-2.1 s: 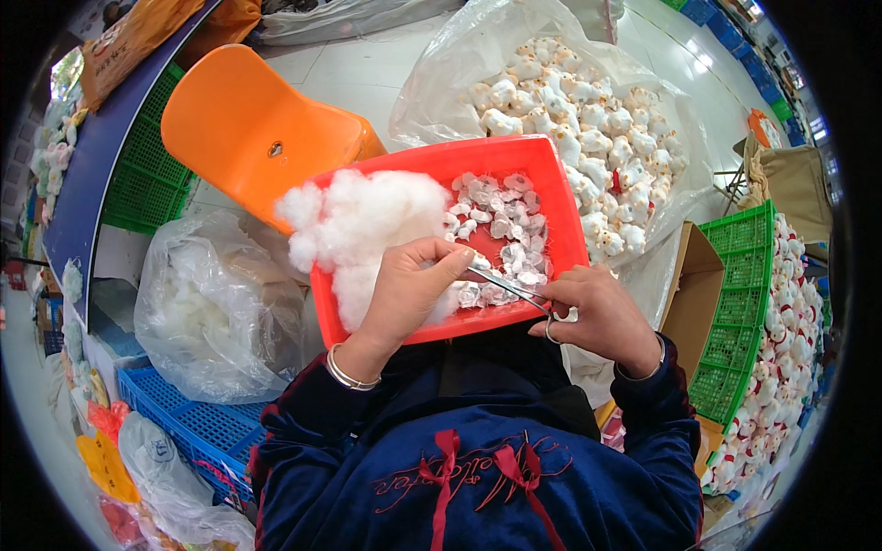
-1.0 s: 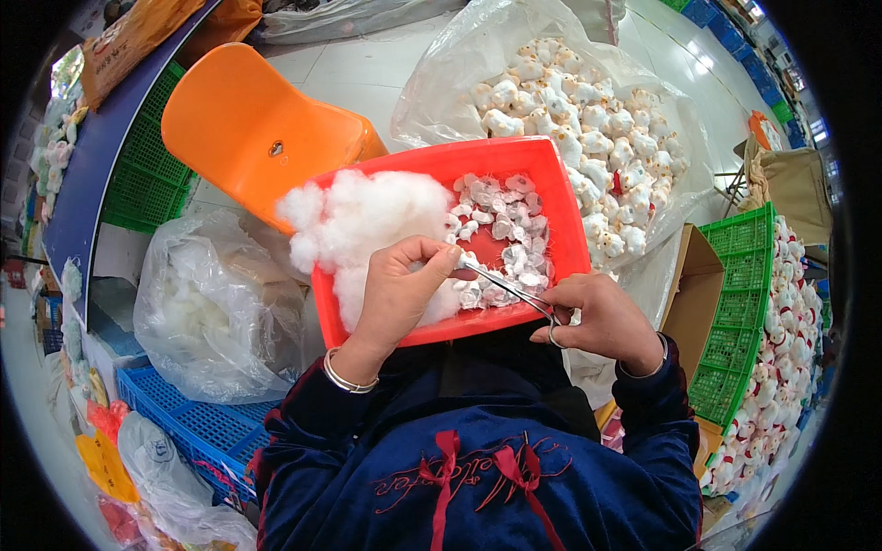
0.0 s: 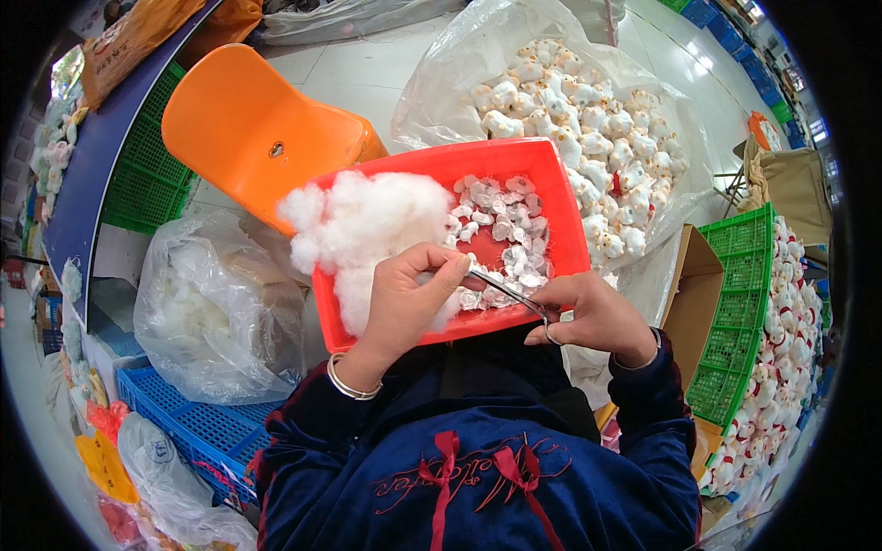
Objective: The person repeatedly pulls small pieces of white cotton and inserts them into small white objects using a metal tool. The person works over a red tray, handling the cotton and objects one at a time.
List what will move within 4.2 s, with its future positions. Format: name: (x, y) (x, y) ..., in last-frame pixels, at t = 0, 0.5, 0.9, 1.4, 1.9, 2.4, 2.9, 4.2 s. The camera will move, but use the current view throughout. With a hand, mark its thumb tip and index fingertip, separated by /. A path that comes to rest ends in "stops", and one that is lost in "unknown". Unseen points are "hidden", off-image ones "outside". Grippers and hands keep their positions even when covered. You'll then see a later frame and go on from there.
metal forceps: (513, 293) (506, 294) (507, 291) (506, 289) (523, 299) (516, 311) (542, 309) (542, 311)
small white fabric piece: (467, 263) (462, 259) (461, 256) (454, 262) (473, 276) (463, 286) (503, 282) (498, 297)
left hand: (459, 258)/(466, 265) (452, 257)/(458, 255) (454, 263)/(453, 250) (444, 264)/(450, 240) (466, 278)/(466, 276) (457, 297)/(460, 286) (424, 282)/(441, 249) (484, 297)/(492, 295)
right hand: (529, 342)/(537, 318) (518, 348)/(529, 318) (509, 352)/(510, 297) (521, 338)/(525, 302) (542, 344)/(538, 316) (533, 352)/(535, 331) (553, 349)/(560, 339) (568, 353)/(574, 332)

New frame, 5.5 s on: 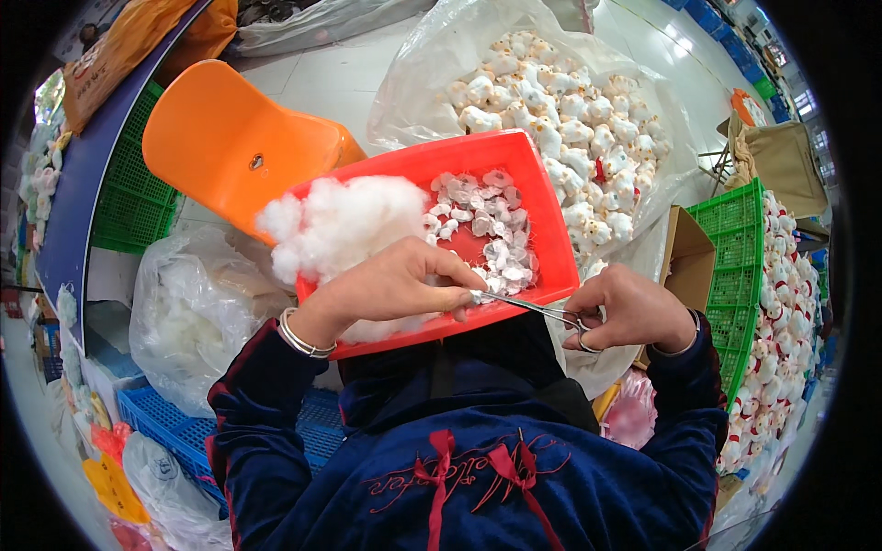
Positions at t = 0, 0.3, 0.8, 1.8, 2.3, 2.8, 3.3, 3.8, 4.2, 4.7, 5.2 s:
metal forceps: (537, 309) (514, 291) (509, 303) (528, 306) (518, 302) (552, 295) (545, 310) (539, 287) (496, 277) (487, 273) (507, 254)
small white fabric piece: (481, 296) (467, 240) (467, 263) (470, 280) (457, 268) (497, 263) (483, 288) (485, 270) (451, 232) (441, 240) (383, 228)
left hand: (463, 301)/(483, 294) (459, 257)/(462, 247) (461, 276)/(468, 257) (448, 295)/(467, 283) (449, 279)/(442, 279) (460, 280)/(471, 248) (460, 284)/(471, 283) (471, 277)/(473, 271) (449, 246)/(459, 237) (441, 244)/(447, 244) (381, 229)/(392, 230)
right hand: (572, 348)/(578, 328) (526, 344)/(540, 343) (516, 347)/(524, 360) (553, 354)/(563, 342) (545, 350)/(558, 337) (578, 343)/(590, 335) (578, 348)/(587, 335) (573, 334)/(578, 311) (505, 328)/(524, 314) (505, 318)/(512, 292) (541, 303)/(538, 259)

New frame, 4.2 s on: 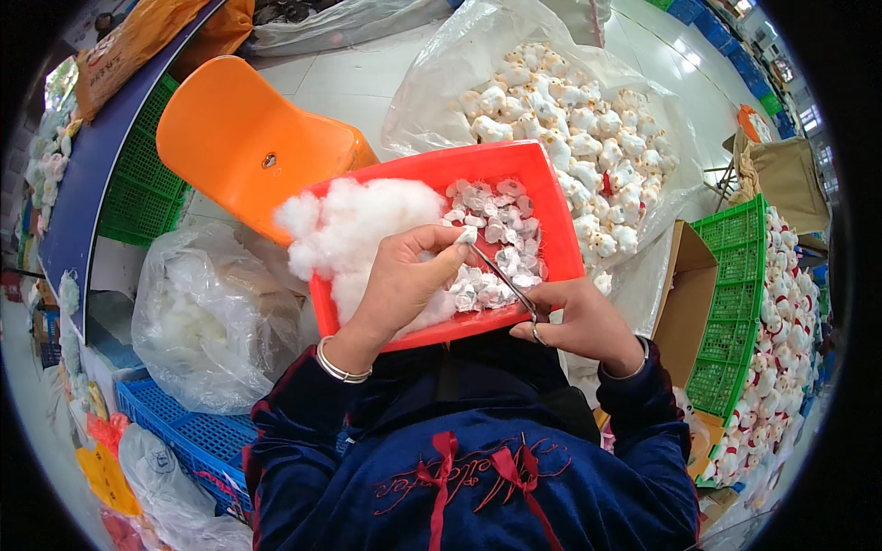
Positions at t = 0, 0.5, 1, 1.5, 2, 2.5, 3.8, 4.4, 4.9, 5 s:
metal forceps: (507, 282) (499, 279) (518, 260) (448, 273) (480, 262) (483, 285) (396, 272) (409, 250) (469, 204) (478, 211)
small white fabric piece: (466, 237) (455, 244) (400, 230) (368, 232) (399, 243) (431, 268) hidden hidden (372, 185) (388, 185)
tuft of white cotton: hidden hidden hidden hidden (433, 244) (452, 281) (327, 228) (304, 197) (414, 190) (423, 196)
left hand: (464, 250)/(472, 241) (456, 248)/(461, 249) (398, 230)/(408, 231) (352, 224)/(371, 224) (385, 242)/(397, 232) (427, 272)/(433, 265) (285, 226)/(296, 209) (264, 182)/(285, 168) (369, 191)/(374, 182) (386, 193)/(392, 184)
right hand: (515, 332)/(533, 320) (514, 322)/(522, 298) (550, 309)/(548, 266) (498, 304)/(475, 244) (512, 303)/(515, 278) (515, 318)/(513, 290) (418, 306)/(416, 276) (465, 299)/(445, 232) (516, 251)/(507, 211) (519, 249)/(506, 211)

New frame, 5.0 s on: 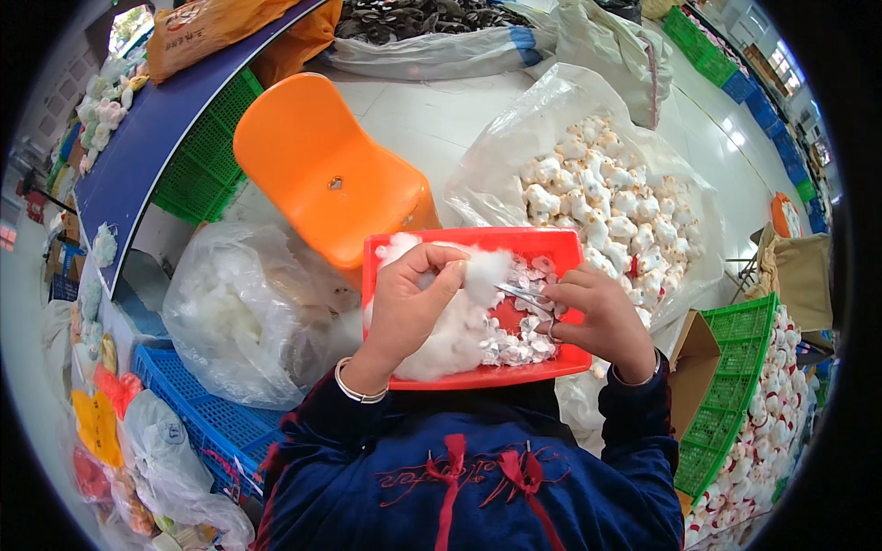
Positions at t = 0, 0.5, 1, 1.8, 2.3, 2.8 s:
metal forceps: (524, 293) (530, 305) (524, 293) (524, 300) (531, 302) (534, 309)
small white fabric piece: (460, 260) (483, 284) (468, 278) (468, 284) (473, 275) (480, 286)
tuft of white cotton: (485, 274) (502, 296) (491, 282) (492, 292) (494, 288) (497, 300)
left hand: (458, 267)/(463, 260) (481, 293)/(486, 290) (465, 277)/(470, 276) (476, 289)/(477, 285) (470, 281)/(478, 275) (478, 288)/(479, 291)
right hand: (548, 330)/(546, 299) (552, 340)/(547, 312) (561, 337)/(560, 286) (563, 339)/(558, 287) (552, 343)/(552, 316) (559, 346)/(560, 319)

